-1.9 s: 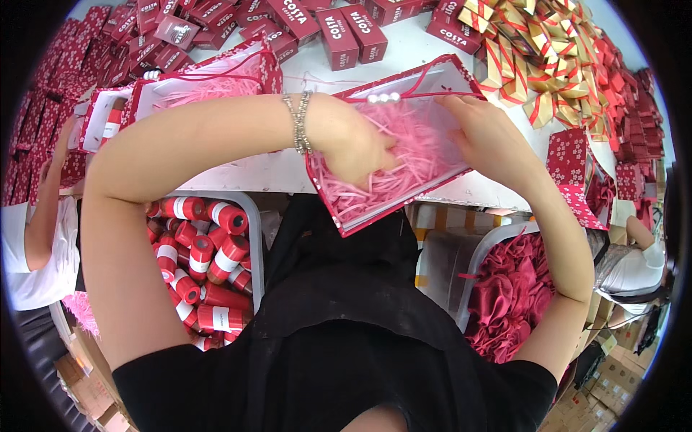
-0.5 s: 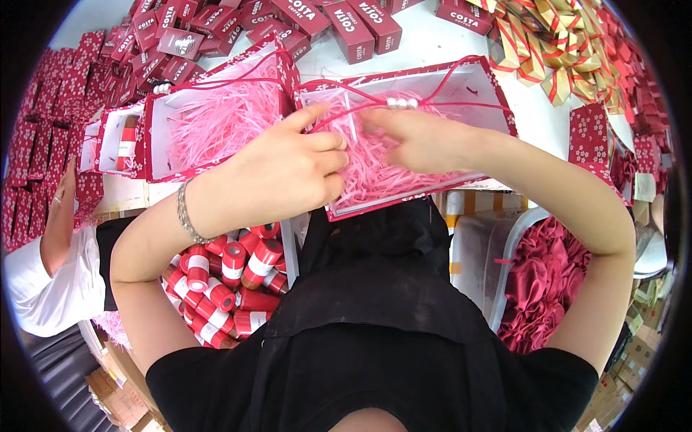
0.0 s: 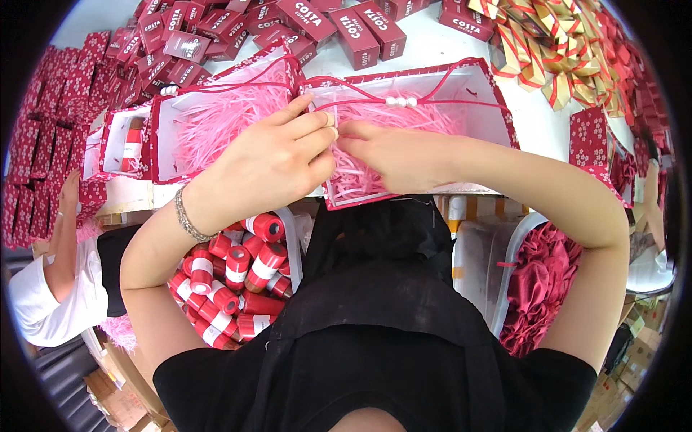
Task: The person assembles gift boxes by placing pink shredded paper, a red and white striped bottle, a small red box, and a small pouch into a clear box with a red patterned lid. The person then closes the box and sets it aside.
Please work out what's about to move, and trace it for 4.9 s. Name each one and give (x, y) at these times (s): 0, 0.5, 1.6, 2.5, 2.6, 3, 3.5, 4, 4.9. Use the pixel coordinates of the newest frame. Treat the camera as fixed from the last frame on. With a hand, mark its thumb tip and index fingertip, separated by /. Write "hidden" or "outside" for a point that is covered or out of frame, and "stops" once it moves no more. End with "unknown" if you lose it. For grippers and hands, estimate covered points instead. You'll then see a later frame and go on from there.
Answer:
red floral gift box: (409, 134) (401, 132) (410, 123) (410, 123) (410, 123) (410, 123) (440, 124) (448, 134) (434, 129)
red bottle with white label: hidden hidden hidden (303, 243) (305, 227) (454, 137) (399, 121) (387, 141) (409, 145)
pink shredded paper: (389, 146) (382, 150) (473, 143) stops
left hand: (307, 165)/(314, 154) (299, 159)/(307, 149) (279, 126)/(325, 87) (316, 296)/(304, 318) (323, 286)/(314, 308) (356, 92)/(369, 43) (386, 42)/(389, 40) (394, 51)/(399, 45) (383, 55)/(386, 50)
right hand: (389, 172)/(345, 147) (376, 141)/(336, 113) (402, 6)/outside (386, 215)/(343, 190) (387, 192)/(342, 175) (428, 90)/(415, 106) (385, 81)/(380, 86) (376, 103)/(370, 108) (434, 163)/(414, 138)

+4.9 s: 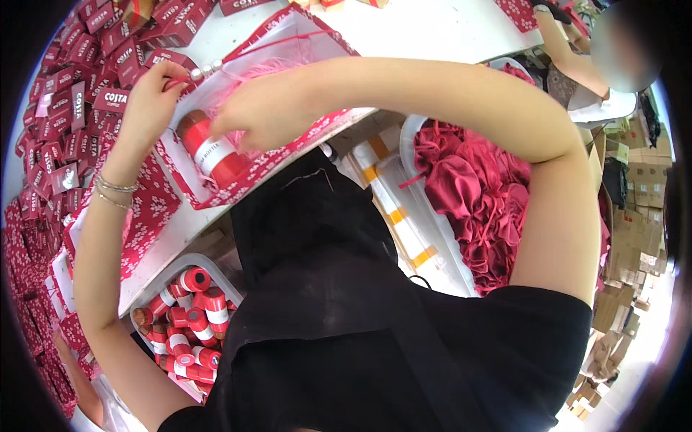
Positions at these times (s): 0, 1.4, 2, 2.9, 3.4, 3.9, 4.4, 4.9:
red floral gift box: (265, 108) (267, 110) (267, 110) (275, 98) (272, 103) (287, 100) stops
maroon Costa coffee box: hidden (183, 68) (182, 15) (251, 85) (231, 99) stops
gold window box with red ribbon: hidden hidden hidden hidden hidden hidden outside (263, 81)
left hand: (179, 85)/(181, 77) (180, 81)/(178, 39) (155, 98)/outside (204, 54)/(205, 41) (197, 69)/(211, 58) (247, 88)/(274, 67) (262, 99)/(278, 63) (253, 45)/(252, 36)
right hand: (256, 143)/(233, 133) (421, 74)/(419, 67) (384, 5)/outside (252, 56)/(257, 64) (280, 63)/(277, 55) outside outside (286, 65)/(278, 59)

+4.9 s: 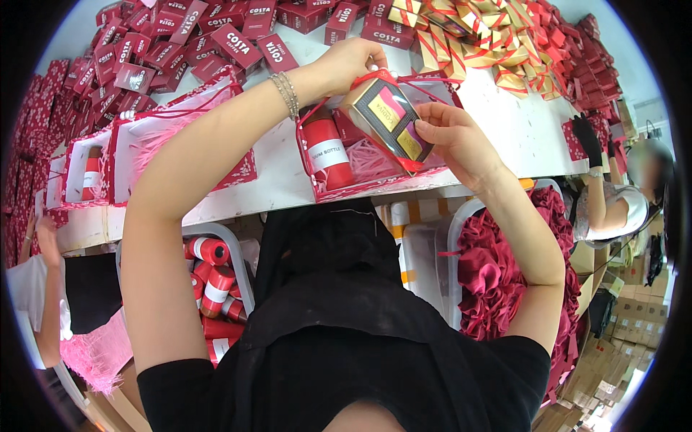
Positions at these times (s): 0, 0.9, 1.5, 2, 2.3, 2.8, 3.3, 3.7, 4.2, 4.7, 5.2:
red floral gift box: (378, 143) (380, 148) (375, 141) (376, 143) (381, 136) (381, 135) (376, 124) (383, 119) (501, 120) (560, 138) (560, 138)
red floral gift box: (184, 140) (184, 140) (184, 140) (184, 140) (184, 140) (184, 140) (184, 140) (184, 140) (184, 140) (195, 143) (348, 132)
gold window box with red ribbon: (389, 122) (376, 153) (383, 145) (383, 145) (383, 145) (383, 145) (383, 145) (383, 145) (383, 145) hidden hidden
dark red satin pouch: hidden hidden hidden (511, 247) (507, 148) (415, 114) (394, 107) (389, 86) (526, 118) hidden hidden
left hand: (380, 82)/(382, 72) (371, 81)/(376, 75) (387, 108)/(397, 104) (385, 114)/(389, 112) (417, 91)/(413, 84) (403, 107)/(421, 84) (393, 89)/(402, 64) (384, 81)/(399, 58) (350, 11)/outside (132, 164)/(120, 136) (304, 175)/(284, 117)
right hand: (415, 121)/(404, 109) (369, 139)/(366, 142) (524, 210)/(522, 202) (531, 247)/(530, 221) (529, 140)/(524, 115) (431, 98)/(436, 88) (402, 99)/(405, 93) (409, 116)/(412, 88) (527, 155)/(523, 147) (365, 91)/(368, 48) (439, 141)/(427, 96)

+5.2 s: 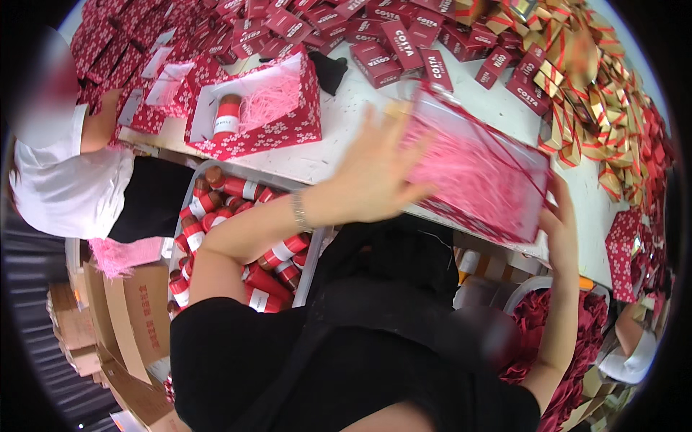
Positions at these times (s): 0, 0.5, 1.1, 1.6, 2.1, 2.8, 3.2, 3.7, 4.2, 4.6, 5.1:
red floral gift box: (474, 167) (534, 217) (548, 213) (543, 210) (555, 221) (537, 214) (537, 216) (536, 211) (537, 220) (531, 200) (523, 191)
red floral gift box: (255, 108) (247, 112) (415, 145) stops
red bottle with white label: hidden hidden hidden (218, 182) (504, 157) (517, 194) (503, 191) (512, 192) (493, 199) (475, 185) (473, 183)
left hand: (428, 186)/(433, 130) (331, 116)/(311, 99) (243, 171)/(241, 157) (212, 189)/(202, 178) (485, 201)/(460, 148) (525, 139)/(527, 134) (527, 139)/(525, 133) (526, 133)/(526, 130) (526, 136)/(526, 133) (508, 125)/(506, 120) (515, 142)/(524, 134)
right hand: (541, 211)/(545, 167) (590, 226)/(595, 200) (596, 216)/(602, 199) (590, 219)/(598, 199) (549, 216)/(543, 166) (526, 168)/(516, 165) (513, 160)/(504, 156) (520, 166)/(511, 155) (490, 185)/(489, 169) (485, 192)/(491, 168) (527, 205)/(518, 184)

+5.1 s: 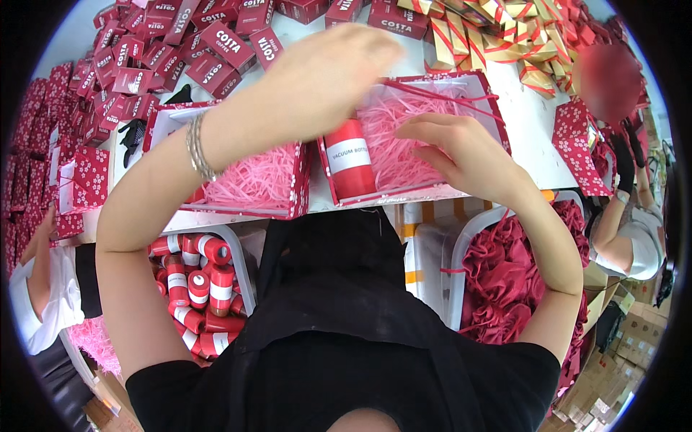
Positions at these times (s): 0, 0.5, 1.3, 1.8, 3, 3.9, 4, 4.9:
red floral gift box: (416, 138) (403, 143) (399, 148) (387, 154) (396, 164) (396, 164) (396, 164) (405, 159)
red bottle with white label: (348, 157) (342, 171) (334, 182) (324, 189) (334, 180) stops
maroon Costa coffee box: (344, 11) (344, 11) (344, 11) (344, 11) (367, 2) (431, 136) (416, 144) (387, 142)
pink shredded paper: (409, 140) (406, 150) (402, 153) (383, 159) (412, 174) stops
left hand: (376, 90)/(385, 74) (358, 184)/(359, 172) (369, 189)/(360, 171) (351, 199)/(332, 181) (319, 95)/(296, 87) (363, 158)/(365, 146) (360, 143)/(362, 125) (342, 115)/(348, 102)
right hand: (426, 153)/(405, 133) (445, 153)/(419, 132) (452, 166)/(440, 163) (431, 173)/(412, 166) outside (447, 173)/(440, 103) (450, 171)/(440, 109) (462, 63)/(438, 53)

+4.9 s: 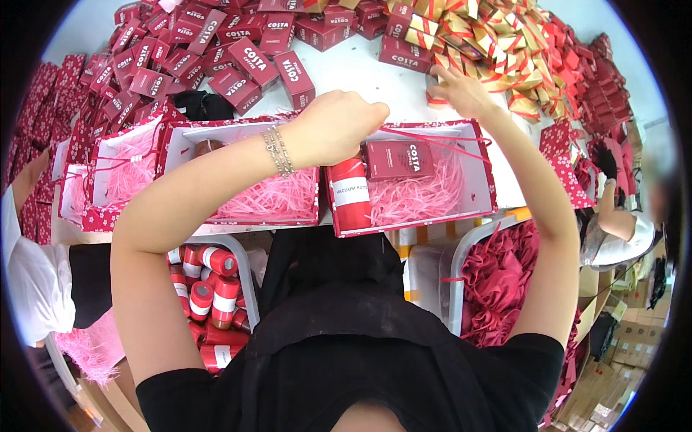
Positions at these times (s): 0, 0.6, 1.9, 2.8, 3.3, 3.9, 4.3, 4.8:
red floral gift box: (411, 176) (408, 183) (418, 192) (402, 180) (409, 170) (417, 167) (521, 149) (544, 160)
red floral gift box: (240, 173) (240, 173) (240, 173) (240, 173) (240, 173) (240, 173) (240, 173) (324, 159)
gold window box with red ribbon: (441, 89) (451, 70) (400, 194) (400, 194) (400, 194) (400, 194) hidden hidden
dark red satin pouch: hidden hidden (478, 266) (450, 153) (444, 153) (454, 155) (454, 155) hidden
left hand: (357, 136)/(364, 124) (440, 81)/(436, 61) (422, 180)/(435, 175) (424, 163)/(436, 146) (445, 135)/(440, 117) (477, 121)/(487, 113) (193, 115)/(209, 88) (273, 174)/(285, 142)
right hand: (456, 92)/(436, 83) (495, 117)/(496, 67) (486, 273)/(483, 252) (465, 162)/(471, 146) (457, 159)/(460, 133) (448, 204)/(436, 182) (537, 186)/(539, 172) (434, 171)/(424, 156)

